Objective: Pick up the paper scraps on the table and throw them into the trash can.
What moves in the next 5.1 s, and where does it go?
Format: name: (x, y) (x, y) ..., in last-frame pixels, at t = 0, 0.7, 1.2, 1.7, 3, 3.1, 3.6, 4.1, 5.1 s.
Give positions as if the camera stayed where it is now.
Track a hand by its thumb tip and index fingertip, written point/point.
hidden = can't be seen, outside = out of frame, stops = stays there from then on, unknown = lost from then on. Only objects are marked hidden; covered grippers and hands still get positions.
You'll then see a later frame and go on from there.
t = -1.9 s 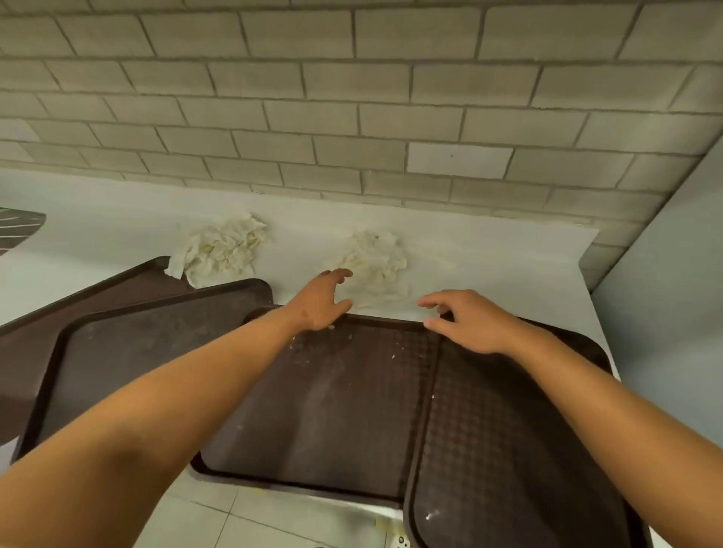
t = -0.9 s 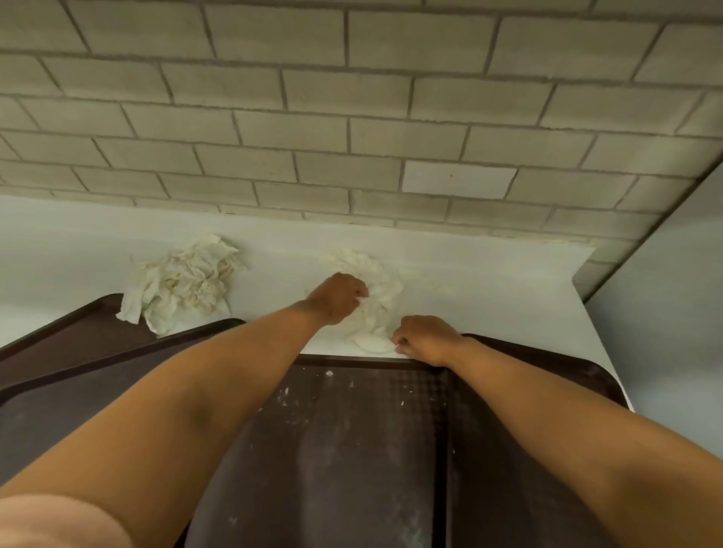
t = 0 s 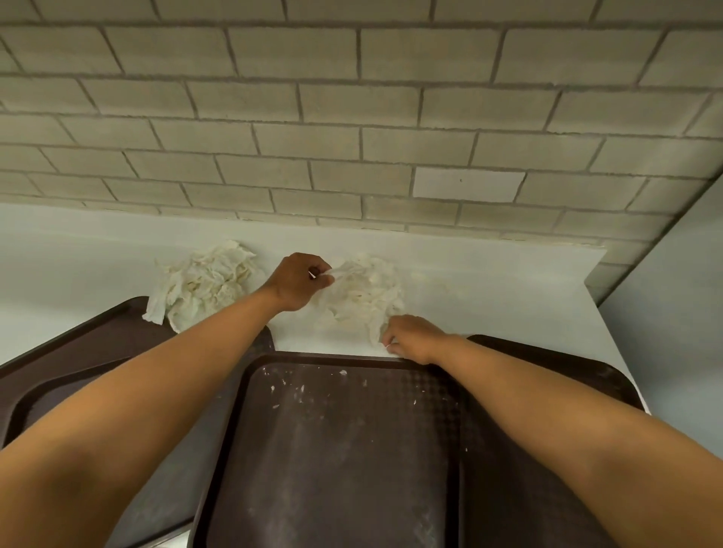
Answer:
long twisted white paper scrap: (341, 280) (367, 288) (408, 362) (450, 504) outside outside outside outside hidden
small white paper scrap: (381, 331) (447, 290) (499, 383) outside outside outside outside outside hidden
left hand: (331, 277)/(329, 280) (361, 291)/(361, 297) (400, 372)/(405, 371) (440, 522)/(447, 512) outside outside outside outside outside
right hand: (392, 347)/(395, 349) (445, 292)/(441, 283) (502, 394)/(498, 372) (549, 544)/(540, 526) outside outside outside outside outside

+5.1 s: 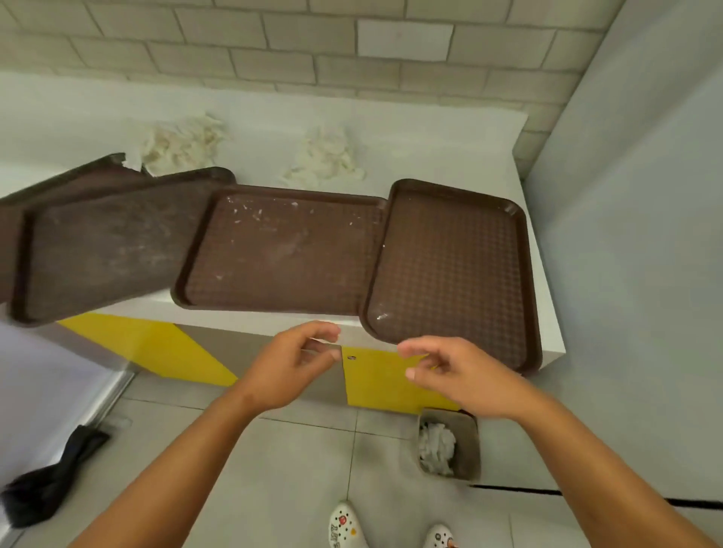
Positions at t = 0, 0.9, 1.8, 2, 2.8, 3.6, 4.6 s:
wide crumpled white paper scrap: hidden hidden (309, 169) (309, 169) (318, 146) (312, 224) (400, 408)
thin twisted white paper strip: hidden hidden (356, 165) (361, 167) (366, 144) (363, 229) (453, 399)
left hand: (335, 354)/(340, 336) (320, 167)/(320, 155) (305, 178)/(304, 166) (301, 173)/(302, 168) (311, 144)/(311, 141) (300, 234)/(301, 229) (381, 418)/(385, 414)
right hand: (408, 372)/(397, 349) (383, 165)/(389, 142) (355, 166)/(367, 155) (362, 171)/(367, 167) (380, 137)/(375, 132) (377, 228)/(374, 215) (455, 404)/(450, 388)

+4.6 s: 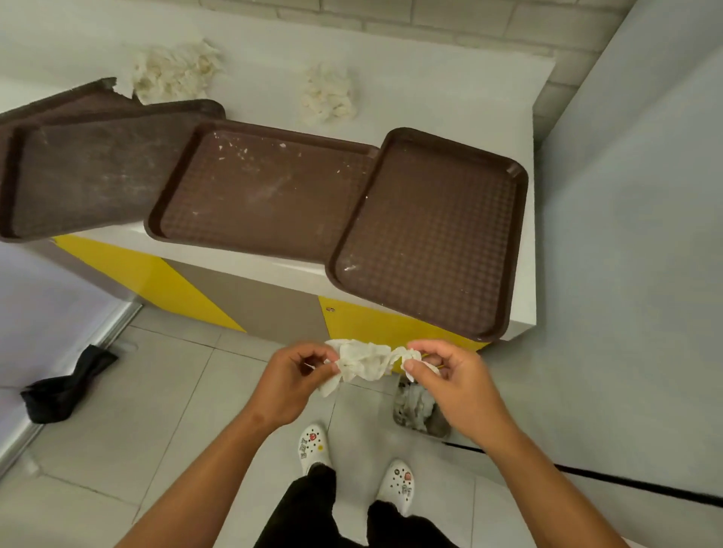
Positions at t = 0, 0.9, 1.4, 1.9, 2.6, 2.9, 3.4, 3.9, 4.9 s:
wide crumpled white paper scrap: (355, 360) (417, 399) (416, 393) hidden hidden hidden hidden hidden hidden
thin twisted white paper strip: (407, 358) (441, 404) (434, 394) hidden hidden hidden hidden hidden hidden
left hand: (336, 368)/(338, 364) (406, 402)/(407, 402) (409, 393)/(410, 385) (388, 390)/(390, 382) (256, 269)/(263, 251) (259, 173)/(265, 154) (288, 107)/(292, 99) (283, 91)/(287, 91) (289, 69)/(283, 66)
right hand: (407, 363)/(405, 348) (441, 404)/(443, 400) (447, 400)/(448, 394) (421, 396)/(417, 387) (339, 247)/(330, 224) (349, 151)/(343, 133) (356, 105)/(353, 99) (338, 102)/(338, 89) (337, 95)/(346, 82)

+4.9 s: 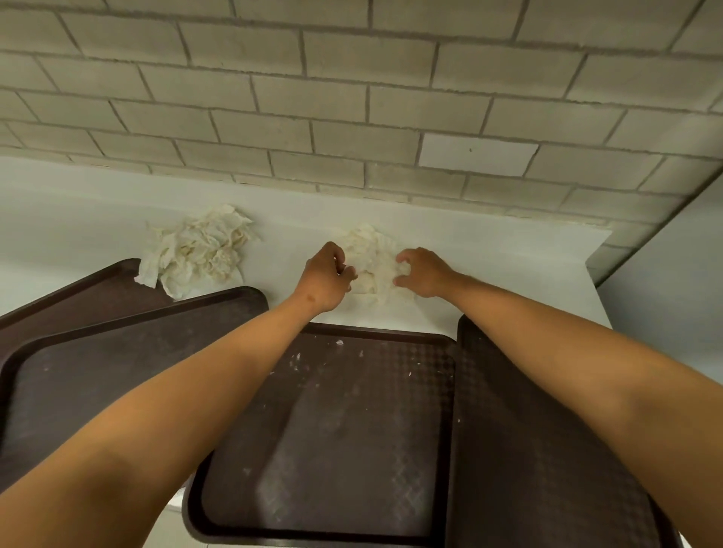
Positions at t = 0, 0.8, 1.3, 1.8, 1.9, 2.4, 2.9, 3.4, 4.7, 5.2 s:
narrow crumpled white paper scrap: hidden (383, 247) (347, 275) (327, 283) (332, 281) (357, 274) (400, 368) outside outside outside
pointed white paper strip: hidden hidden hidden (380, 276) (391, 261) (433, 228) (490, 354) outside outside outside
left hand: (347, 268)/(342, 267) (389, 247)/(387, 247) (344, 263)/(345, 279) (324, 284)/(330, 269) (329, 278)/(331, 268) (357, 270)/(352, 263) (396, 365)/(386, 366) outside outside outside
right hand: (395, 281)/(400, 261) (382, 253)/(388, 234) (380, 277)/(378, 259) (390, 287)/(386, 280) (396, 271)/(391, 263) (443, 241)/(438, 235) (504, 368)/(493, 355) outside outside outside

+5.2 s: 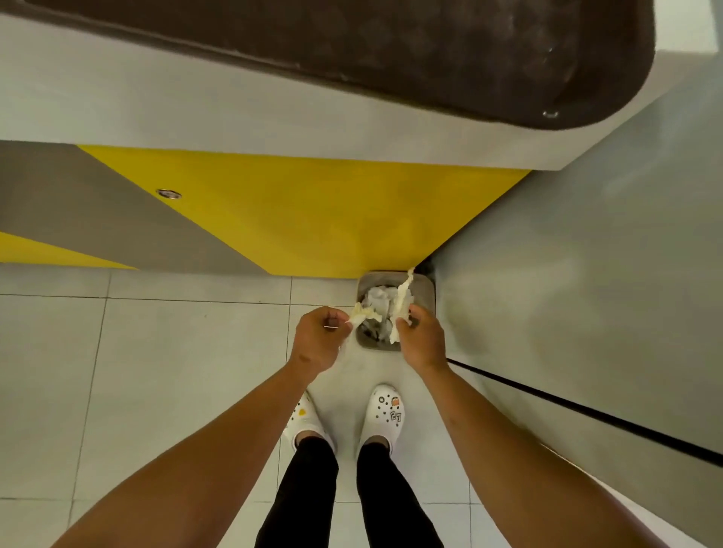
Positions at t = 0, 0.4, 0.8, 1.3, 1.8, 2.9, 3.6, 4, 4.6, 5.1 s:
narrow crumpled white paper scrap: (360, 316) (386, 302) hidden hidden hidden hidden hidden hidden hidden hidden
left hand: (348, 330)/(346, 327) (386, 304)/(378, 301) (346, 300)/(345, 295) outside unknown
right hand: (401, 321)/(399, 315) (413, 340)/(421, 314) (412, 328)/(409, 304) (8, 421)/(51, 305) unknown

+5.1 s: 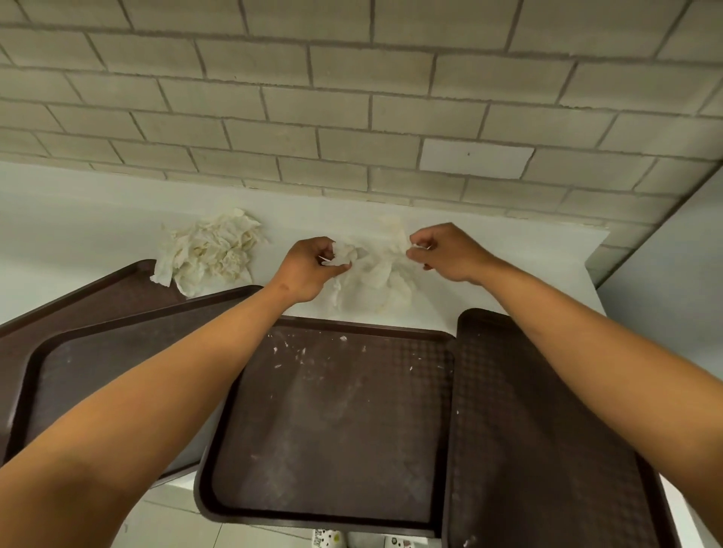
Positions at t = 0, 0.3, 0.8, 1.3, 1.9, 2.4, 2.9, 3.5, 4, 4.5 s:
ragged crumpled white paper scrap: (343, 264) (361, 271) (396, 351) (396, 456) outside outside outside outside hidden hidden
forked white paper scrap: (399, 245) (434, 240) (473, 337) (488, 448) outside outside outside outside hidden hidden
left hand: (348, 268)/(335, 266) (366, 268)/(359, 268) (397, 349)/(384, 349) (394, 464)/(385, 453) outside outside outside outside outside outside
right hand: (407, 251)/(408, 250) (440, 255)/(443, 261) (483, 352)/(472, 350) (496, 470)/(486, 479) outside outside outside outside outside outside

